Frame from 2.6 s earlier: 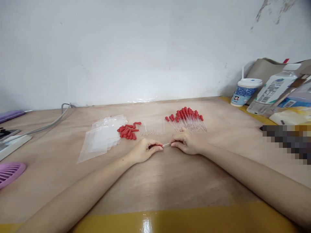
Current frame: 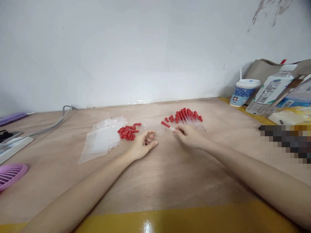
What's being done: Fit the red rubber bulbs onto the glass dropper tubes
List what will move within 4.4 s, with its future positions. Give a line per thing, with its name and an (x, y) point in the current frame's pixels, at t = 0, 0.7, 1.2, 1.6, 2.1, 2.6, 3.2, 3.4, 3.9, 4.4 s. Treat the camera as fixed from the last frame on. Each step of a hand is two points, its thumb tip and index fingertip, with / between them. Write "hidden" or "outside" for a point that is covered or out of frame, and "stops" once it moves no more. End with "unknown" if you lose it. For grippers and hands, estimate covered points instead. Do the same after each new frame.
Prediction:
red rubber bulb: (138, 124) (138, 124) (138, 124) (138, 124) (140, 121) (142, 118) (152, 141) (154, 140) (155, 142) (157, 147)
glass dropper tube: hidden hidden hidden (161, 122) (164, 142) (167, 139) (167, 138) (166, 139) (165, 142) (167, 146)
left hand: (158, 143)/(157, 134) (160, 148)/(160, 147) (159, 148)/(160, 147) (157, 147)/(156, 150) (139, 124)/(141, 122) (143, 121)/(142, 120) (157, 142)/(152, 141) (157, 140)/(155, 137) (160, 145)/(159, 144) (160, 149)/(162, 150)
right hand: (175, 131)/(176, 136) (174, 121)/(178, 124) (163, 126)/(165, 124) (166, 125)/(165, 124) (174, 146)/(163, 141) (174, 143)/(167, 141) (172, 140)/(170, 142) (172, 140)/(170, 142) (170, 144)/(168, 146) (170, 145)/(169, 149)

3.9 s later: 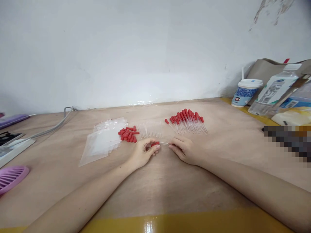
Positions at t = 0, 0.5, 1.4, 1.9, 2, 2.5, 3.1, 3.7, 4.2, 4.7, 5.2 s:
red rubber bulb: (155, 144) (158, 149) (156, 149) (156, 150) (156, 150) (165, 130) hidden hidden hidden hidden hidden
glass dropper tube: (166, 144) (168, 148) (167, 149) (166, 150) (166, 150) (174, 133) hidden hidden hidden hidden hidden
pile of red rubber bulbs: (128, 135) (128, 135) (128, 135) (128, 135) (128, 135) (128, 135) (128, 135) (128, 135) (130, 131) (139, 130) (138, 131)
stack of clear plastic bags: (104, 141) (104, 141) (104, 141) (104, 141) (104, 141) (104, 141) (104, 141) (104, 141) (103, 140) (111, 136) (112, 136)
left hand: (160, 147)/(159, 146) (161, 151)/(163, 152) (161, 152)/(162, 150) (161, 153)/(162, 150) (161, 153)/(163, 149) (158, 148)/(158, 140) (158, 152)/(159, 150) (148, 140)/(148, 136) (138, 129)/(136, 129) (146, 128)/(144, 125) (144, 131)/(145, 126)
right hand: (171, 146)/(169, 148) (171, 147)/(170, 151) (172, 149)/(171, 151) (168, 149)/(171, 154) (168, 149)/(172, 155) (177, 134)/(178, 138) (179, 122)/(181, 125) (167, 127)/(170, 130) (163, 127)/(165, 127) (169, 124)/(172, 126) (175, 128)/(176, 130)

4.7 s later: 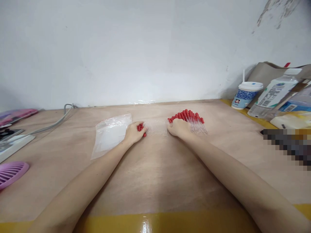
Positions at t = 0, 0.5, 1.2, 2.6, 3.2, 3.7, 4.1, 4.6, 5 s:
red rubber bulb: hidden hidden hidden (157, 141) (159, 147) (157, 146) (158, 148) (157, 148) (162, 134)
glass dropper tube: hidden (171, 124) (175, 134) (167, 142) (169, 145) (169, 146) (168, 147) (167, 148) (171, 138)
left hand: (147, 127)/(145, 124) (145, 130)/(146, 125) (146, 134)/(148, 135) (161, 145)/(160, 144) (163, 149)/(163, 150) (163, 150)/(163, 148) (163, 152)/(164, 148) (163, 151)/(164, 147) (156, 144)/(155, 136)
right hand: (170, 124)/(173, 126) (175, 128)/(177, 130) (179, 135)/(179, 137) (173, 144)/(169, 145) (172, 145)/(169, 148) (175, 146)/(173, 148) (172, 148)/(170, 150) (170, 147)/(171, 154) (174, 140)/(173, 143)

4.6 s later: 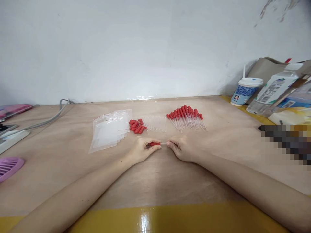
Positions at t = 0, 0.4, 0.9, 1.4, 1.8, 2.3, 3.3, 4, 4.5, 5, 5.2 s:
red rubber bulb: (155, 144) (160, 130) (173, 108) hidden hidden hidden hidden hidden hidden hidden hidden
glass dropper tube: (165, 144) (169, 134) (176, 115) hidden hidden hidden hidden hidden hidden hidden hidden
red rubber bulb: hidden (145, 141) (146, 140) (147, 138) (148, 137) (151, 135) (156, 136) (159, 144) (157, 141) stops
glass dropper tube: hidden hidden hidden hidden hidden (167, 116) (166, 137) (168, 143) stops
left hand: (161, 146)/(161, 143) (154, 140)/(153, 132) (151, 140)/(146, 139) (149, 139)/(145, 139) (151, 138)/(147, 138) (154, 136)/(153, 136) (159, 139)/(158, 138) (162, 147)/(163, 146) (161, 144)/(161, 142) stops
right hand: (168, 143)/(169, 149) (172, 136)/(171, 139) (176, 115)/(177, 121) (173, 118)/(175, 122) (167, 122)/(169, 126) (168, 118)/(169, 121) (172, 141)/(169, 143) (173, 143)/(172, 146) (174, 141)/(173, 143) (171, 143)/(171, 146) (170, 142)/(170, 146)

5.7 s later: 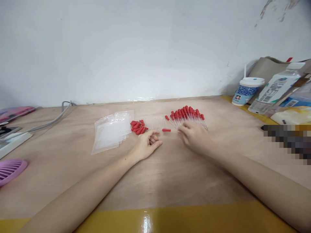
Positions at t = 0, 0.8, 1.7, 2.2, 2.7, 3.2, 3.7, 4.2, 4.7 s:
red rubber bulb: hidden hidden hidden hidden (140, 115) (160, 141) (161, 142) (164, 148) (161, 144)
glass dropper tube: hidden hidden hidden (176, 136) (176, 139) (178, 137) (173, 142) (173, 146) (173, 143)
left hand: (162, 142)/(161, 135) (161, 145)/(162, 144) (144, 131)/(140, 129) (142, 118)/(136, 117) (144, 120)/(140, 117) (161, 143)/(165, 141) (165, 145)/(165, 145) (166, 149)/(170, 151) (166, 148)/(166, 144)
right hand: (181, 131)/(180, 134) (180, 118)/(183, 121) unknown

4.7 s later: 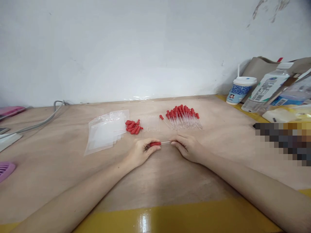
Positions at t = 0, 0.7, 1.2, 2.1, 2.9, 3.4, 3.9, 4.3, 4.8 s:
glass dropper tube: hidden hidden hidden hidden hidden hidden hidden (164, 120) (174, 130)
left hand: (160, 147)/(161, 143) (160, 148)/(160, 146) (159, 149)/(160, 147) (160, 147)/(160, 144) (155, 146)/(156, 145) (155, 146)/(157, 145) (155, 146)/(157, 145) (155, 144)/(154, 145) (132, 123)/(128, 124)
right hand: (174, 143)/(170, 144) (172, 144)/(170, 146) (174, 145)/(171, 146) (169, 145)/(170, 150) (165, 117)/(172, 120) (164, 120)/(167, 122) unknown

